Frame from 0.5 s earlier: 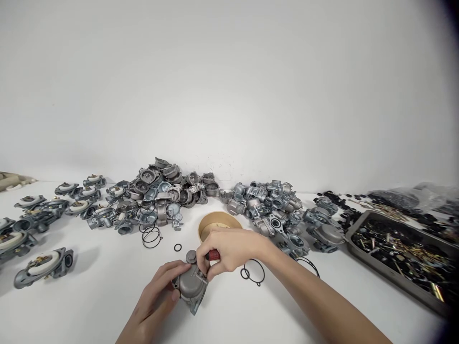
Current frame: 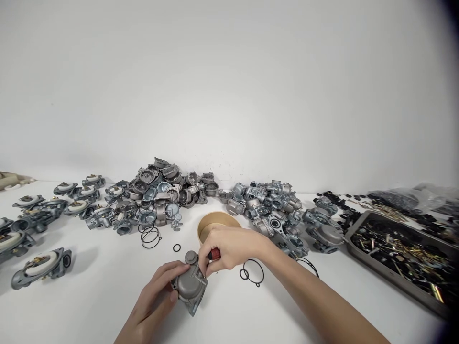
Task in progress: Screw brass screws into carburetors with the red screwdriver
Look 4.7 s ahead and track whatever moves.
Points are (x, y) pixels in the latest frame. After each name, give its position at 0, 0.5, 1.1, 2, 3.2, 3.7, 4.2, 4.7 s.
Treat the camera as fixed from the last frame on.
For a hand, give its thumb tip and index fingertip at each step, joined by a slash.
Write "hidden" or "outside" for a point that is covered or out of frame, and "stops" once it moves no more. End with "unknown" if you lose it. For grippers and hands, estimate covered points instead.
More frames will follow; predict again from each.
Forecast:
grey carburetor with domed cover: (190, 284) (190, 283) (191, 283) (191, 283) (189, 283) (181, 287) (178, 289) (184, 288)
red-handled screwdriver: (214, 254) (231, 215) hidden hidden hidden hidden hidden hidden
left hand: (175, 286)/(188, 269) (175, 287)/(186, 268) (176, 286)/(187, 269) (176, 285)/(186, 268) (187, 302)/(176, 262) (189, 303)/(177, 264) (187, 303)/(177, 263) (181, 301)/(177, 259)
right hand: (205, 275)/(203, 276) (229, 218)/(221, 224) (232, 225)/(220, 228) (233, 226)/(227, 227) (228, 232)/(229, 229) (192, 299)/(197, 306) (191, 297)/(195, 301) (196, 288)/(175, 291)

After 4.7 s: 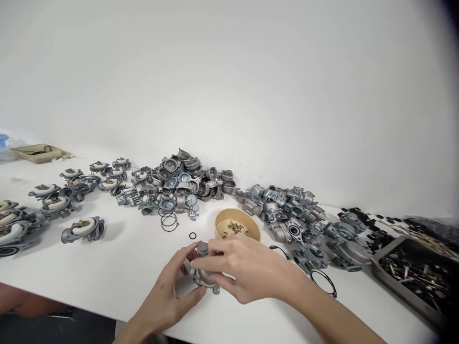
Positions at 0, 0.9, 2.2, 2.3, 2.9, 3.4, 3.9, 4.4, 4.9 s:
red-handled screwdriver: hidden (251, 231) (239, 238) (237, 238) (240, 241) stops
left hand: (198, 281)/(196, 245) (201, 283)/(201, 251) (202, 284)/(206, 258) stops
right hand: (217, 272)/(197, 271) (238, 225)/(236, 221) (233, 240)/(228, 220) (236, 236)/(222, 219) (238, 242)/(221, 222) (231, 245)/(225, 222) (236, 245)/(225, 229) (239, 247)/(222, 235) (234, 251)/(228, 230)

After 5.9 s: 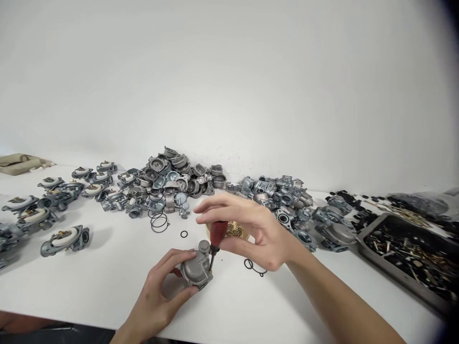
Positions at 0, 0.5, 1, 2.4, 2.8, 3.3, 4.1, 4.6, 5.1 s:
grey carburetor with domed cover: (196, 268) (196, 267) (196, 268) (196, 268) (195, 268) (196, 269) (199, 274) (200, 278) (197, 275)
red-handled screwdriver: (217, 238) (220, 236) (218, 235) (217, 234) (216, 239) (217, 238) (202, 246) (191, 261) (196, 257)
left hand: (194, 281)/(195, 256) (194, 282)/(196, 256) (194, 282)/(195, 255) (193, 282)/(195, 257) (195, 284)/(195, 257) (199, 291)/(194, 260) (195, 293)/(196, 272) (193, 292)/(194, 275) (191, 292)/(193, 254)
right hand: (217, 239)/(197, 225) (210, 246)/(204, 228) (218, 236)/(198, 220) (214, 241)/(203, 226) (211, 248)/(203, 231) (211, 246)/(202, 229) (200, 249)/(188, 221) (198, 258)/(173, 245) (184, 261)/(181, 238)

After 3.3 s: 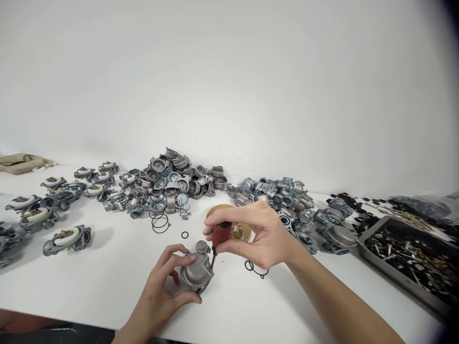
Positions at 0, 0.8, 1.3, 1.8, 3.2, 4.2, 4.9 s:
grey carburetor with domed cover: (196, 269) (200, 275) (200, 279) (198, 276) (194, 279) (185, 273) (184, 272)
red-handled screwdriver: (219, 239) (204, 246) (194, 261) (198, 257) (241, 253) (235, 254) (235, 252)
left hand: (200, 292)/(195, 261) (196, 293)/(197, 273) (194, 293)/(195, 275) (192, 292)/(194, 255) (201, 308)/(198, 251) (193, 286)/(188, 252) (192, 284)/(187, 251)
right hand: (213, 246)/(204, 229) (202, 249)/(191, 221) (200, 258)/(177, 245) (187, 261)/(184, 238) (247, 246)/(256, 237) (244, 242)/(240, 248) (244, 245)/(241, 247)

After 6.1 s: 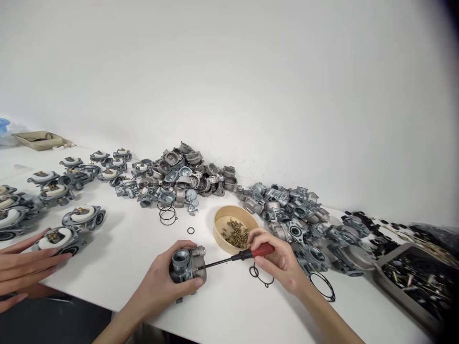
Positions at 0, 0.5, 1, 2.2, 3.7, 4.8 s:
grey carburetor with domed cover: (187, 267) (187, 266) (187, 267) (187, 267) (187, 268) (189, 281)
red-handled screwdriver: (244, 255) (242, 255) (242, 260) (243, 266) (242, 265) (230, 263)
left hand: (198, 277)/(196, 248) (196, 277)/(194, 248) (197, 278)/(195, 249) (194, 281)/(195, 251) (194, 280)/(195, 252) (199, 291)/(194, 258)
right hand: (255, 257)/(251, 253) (253, 253)/(251, 252) (252, 248)/(248, 258) (252, 259)/(251, 265) (249, 258)/(249, 264) (226, 278)/(222, 258)

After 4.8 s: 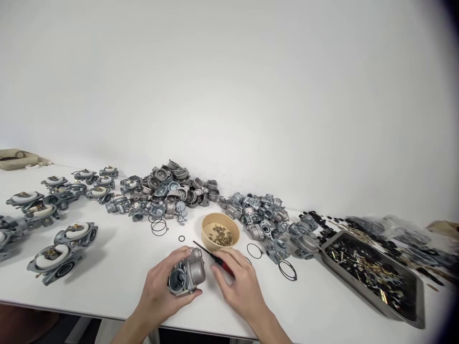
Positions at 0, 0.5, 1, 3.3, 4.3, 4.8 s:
grey carburetor with domed cover: (186, 273) (236, 274) (335, 272) (327, 269) stops
open carburetor with white float: (54, 262) (54, 262) (54, 262) (115, 262) (192, 268) (192, 267)
left hand: (194, 285)/(189, 255) (196, 297)/(197, 253) (186, 276)/(193, 259) (128, 261)/(123, 249) (188, 282)/(194, 252) (187, 285)/(194, 252)
right hand: (215, 269)/(212, 254) (233, 291)/(241, 245) (320, 262)/(340, 255) (229, 278)/(223, 269) (227, 274)/(226, 264) (194, 206)/(196, 192)

